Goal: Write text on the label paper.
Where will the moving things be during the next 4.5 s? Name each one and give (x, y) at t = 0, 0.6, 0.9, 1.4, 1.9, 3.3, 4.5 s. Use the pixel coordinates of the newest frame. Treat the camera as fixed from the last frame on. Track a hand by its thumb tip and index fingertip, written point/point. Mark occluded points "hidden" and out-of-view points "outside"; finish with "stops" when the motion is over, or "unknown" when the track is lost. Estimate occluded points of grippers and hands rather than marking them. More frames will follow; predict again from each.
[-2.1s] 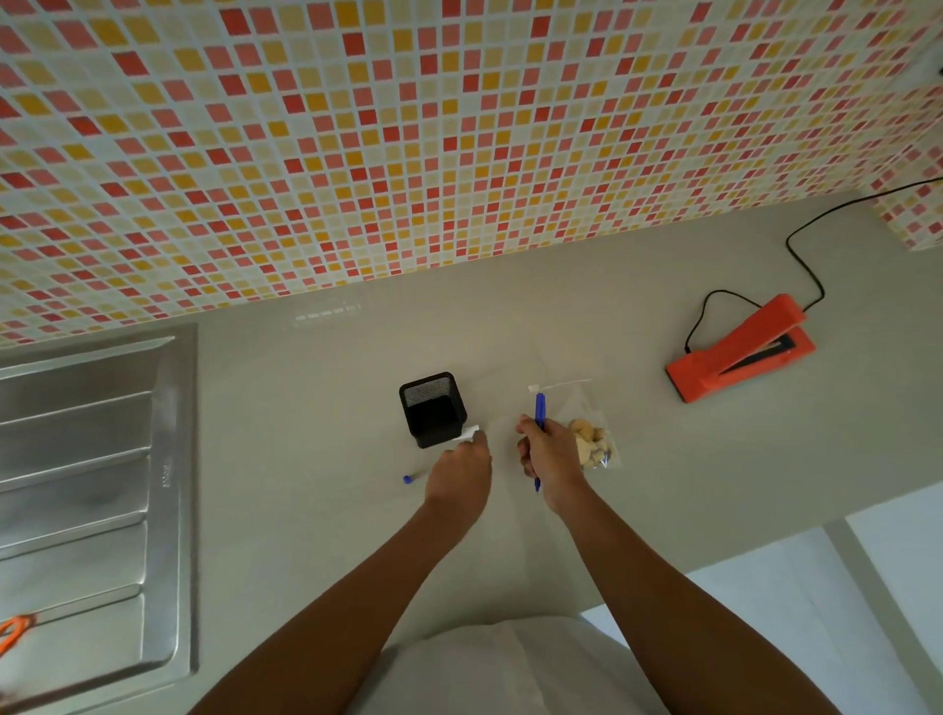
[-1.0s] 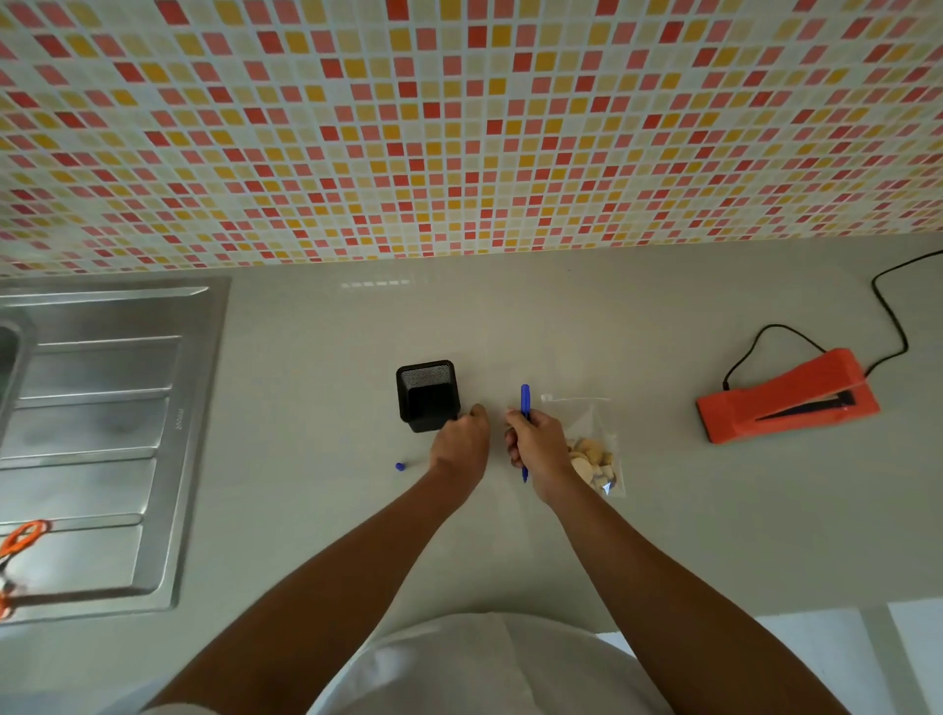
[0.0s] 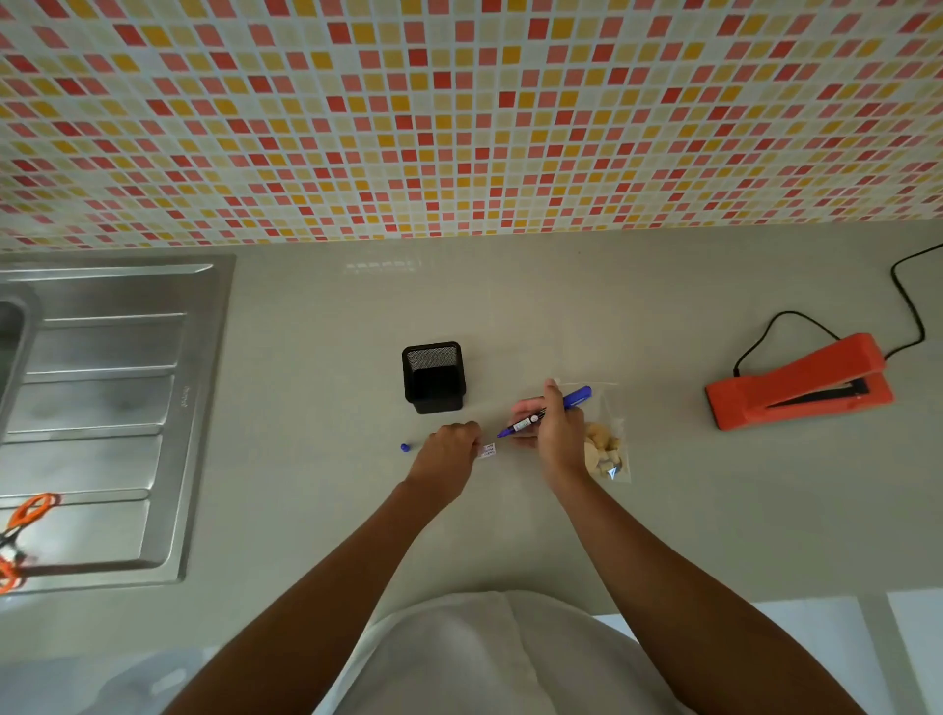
blue marker pen: (542, 413) (520, 419) (522, 416) (510, 435) (505, 430) stops
right hand: (550, 383)/(515, 410) (514, 393)/(488, 415) (519, 389)/(495, 416) (489, 411)/(494, 445) (483, 423)/(488, 451) stops

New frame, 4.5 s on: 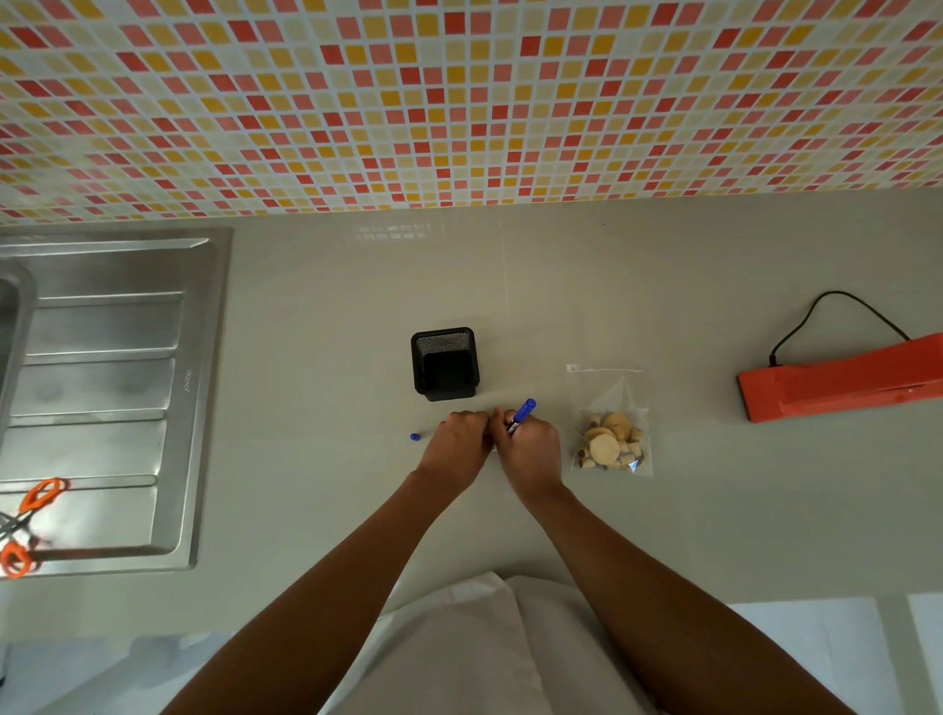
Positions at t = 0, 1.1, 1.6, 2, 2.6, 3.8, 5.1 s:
blue marker pen: (519, 419) (519, 419) (520, 422) (523, 424) (543, 417) (524, 415) (521, 414)
small blue pen cap: (415, 436) (415, 436) (415, 436) (415, 436) (415, 436) (415, 436) (464, 443)
left hand: (488, 426)/(482, 430) (488, 427)/(483, 431) (488, 428)/(483, 432) (491, 429)/(484, 433) (483, 433)/(474, 436) (442, 427)/(444, 426) (460, 454)/(465, 447)
right hand: (496, 414)/(501, 442) (497, 414)/(504, 444) (496, 416)/(501, 444) (497, 418)/(502, 446) (518, 391)/(499, 415) (508, 394)/(485, 415) (514, 390)/(487, 427)

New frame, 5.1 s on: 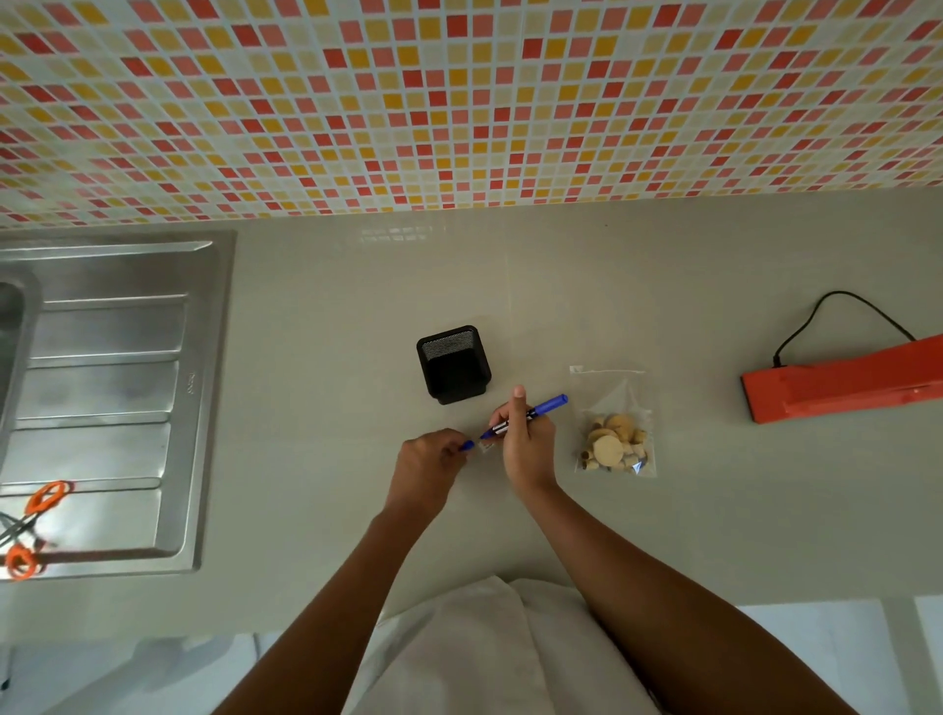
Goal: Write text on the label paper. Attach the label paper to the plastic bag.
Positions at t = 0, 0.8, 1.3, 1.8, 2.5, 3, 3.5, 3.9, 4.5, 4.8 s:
blue marker pen: (525, 416) (525, 418) (530, 418) (463, 354) (442, 375) (445, 373) (451, 365) stops
small blue pen cap: (467, 445) (475, 433) (490, 412) (404, 350) (409, 361) (419, 366) (431, 300) stops
left hand: (464, 456)/(468, 449) (476, 438)/(483, 434) (484, 409)/(488, 409) (410, 350)/(421, 349) (415, 365)/(419, 367) (429, 377)/(422, 361) (473, 420)/(464, 420) (484, 455)/(481, 443) stops

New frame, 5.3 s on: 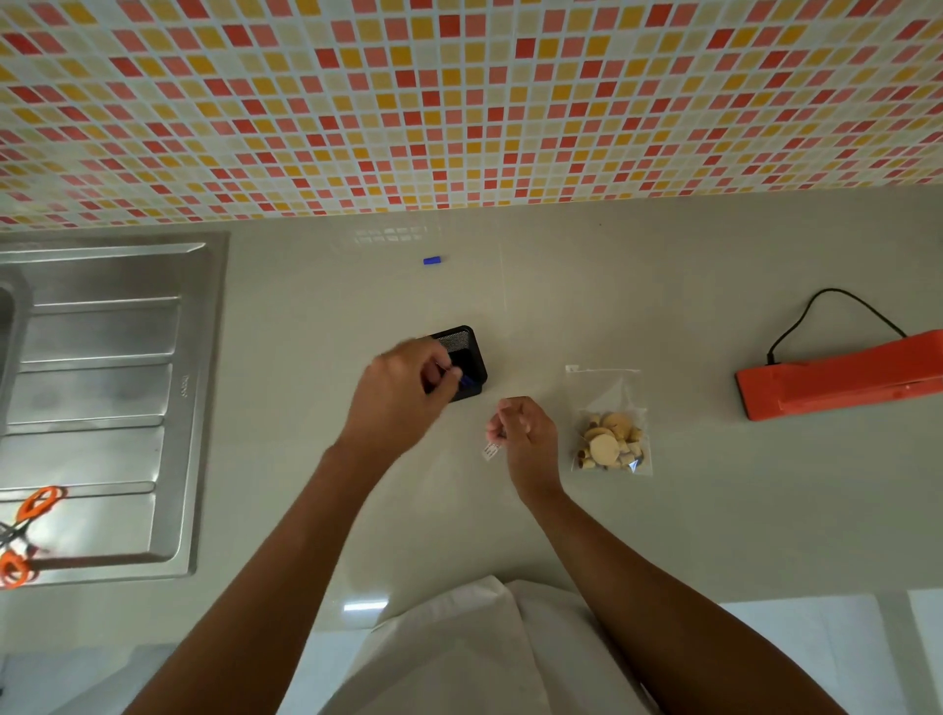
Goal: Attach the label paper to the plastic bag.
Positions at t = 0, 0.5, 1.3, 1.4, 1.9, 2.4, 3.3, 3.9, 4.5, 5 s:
blue marker pen: (457, 376) (446, 364) (525, 310) (533, 318) (533, 336) (501, 355) (494, 355) (416, 356) (442, 363) (439, 362)
small blue pen cap: (432, 261) (432, 261) (431, 257) (431, 257) (448, 246) (445, 322) (467, 331) (381, 344) (418, 363) (413, 363)
small white label sticker: (491, 450) (491, 450) (491, 450) (491, 450) (491, 450) (491, 450) (491, 450) (496, 436) (494, 430) (493, 411)
left hand: (450, 372)/(443, 370) (423, 349)/(423, 347) (436, 248)/(435, 242) (429, 264)/(426, 249) (447, 252)/(442, 252) (441, 327)/(450, 325) (461, 318)/(466, 329) (394, 343)/(398, 351) (432, 365)/(408, 373) (470, 405)/(482, 405)
right hand: (507, 405)/(496, 423) (506, 400)/(502, 402) (514, 309)/(504, 321) (522, 316)/(515, 339) (519, 336)/(519, 357) (493, 354)/(495, 377) (488, 353)/(480, 373) (514, 439)/(477, 416) (502, 434)/(499, 432) (502, 414)/(511, 445)

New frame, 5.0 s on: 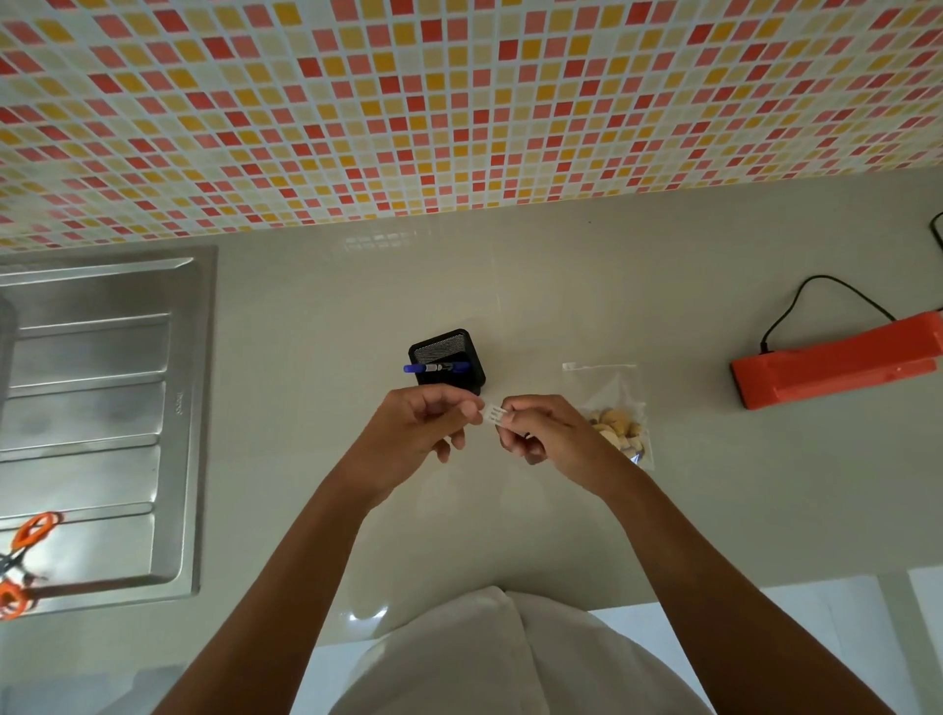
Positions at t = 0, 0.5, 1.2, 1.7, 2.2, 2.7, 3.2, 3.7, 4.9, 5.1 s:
small white label sticker: (495, 414) (491, 417) (491, 408) (493, 409) (491, 413) (480, 405) (505, 406) (536, 403) (530, 461) (545, 458)
white label backing strip: hidden hidden hidden hidden hidden hidden (481, 423) (439, 386) (466, 439) (460, 422)
left hand: (470, 409)/(483, 407) (477, 420)/(491, 413) (481, 415)/(493, 403) (480, 417)/(496, 401) (481, 411)/(497, 410) (472, 408)/(464, 389) (465, 425)/(451, 416) (428, 386)/(420, 389) (447, 439)/(439, 446) (455, 434)/(445, 441)
right hand: (503, 416)/(514, 446) (498, 412)/(519, 443) (496, 410)/(519, 440) (497, 408)/(519, 437) (498, 412)/(528, 438) (485, 409)/(487, 410) (519, 395)/(512, 400) (543, 399)/(536, 404) (552, 480)/(536, 476) (558, 476)/(553, 469)

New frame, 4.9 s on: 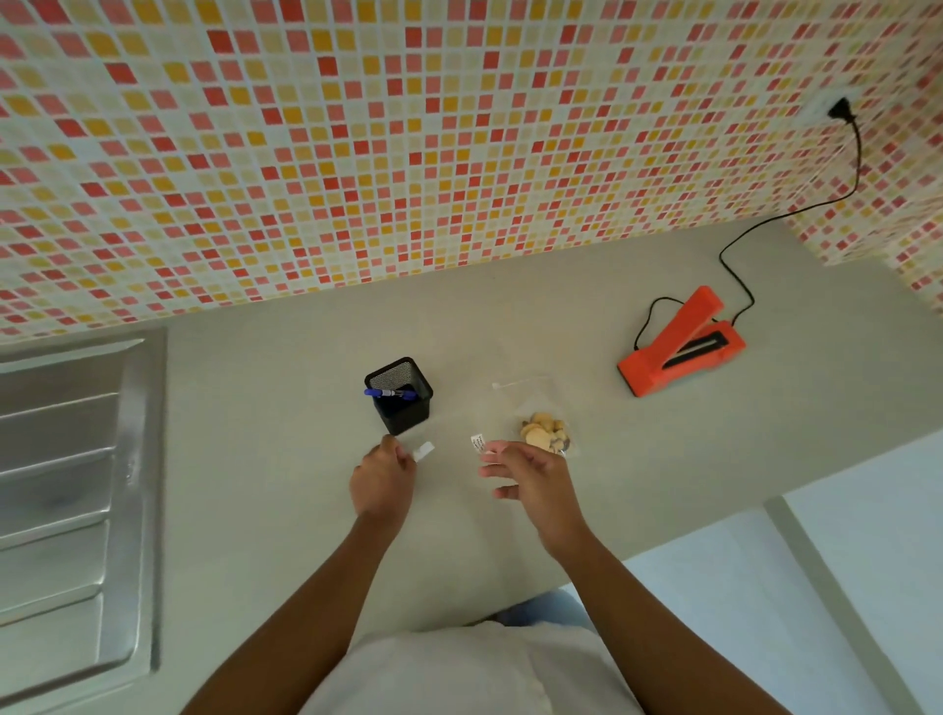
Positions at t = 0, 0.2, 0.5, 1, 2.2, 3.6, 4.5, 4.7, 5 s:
small white label sticker: (479, 442) (492, 441) (525, 421) (545, 408) (536, 400) (533, 402) stops
white label backing strip: (423, 451) (423, 433) (442, 299) stops
left hand: (406, 455)/(400, 463) (413, 448)/(405, 454) (480, 423)/(476, 435) (542, 413)/(542, 418) (529, 400)/(525, 398) (521, 400)/(515, 392) (520, 401)/(499, 398) (503, 398)/(498, 404) (520, 416)/(506, 419)
right hand: (498, 449)/(486, 449) (503, 448)/(498, 444) (528, 426)/(530, 411) (560, 413)/(552, 399) (544, 398)/(542, 397) (537, 399)/(540, 405) (547, 404)/(553, 403) (559, 402)/(563, 403) (560, 408)/(564, 410)

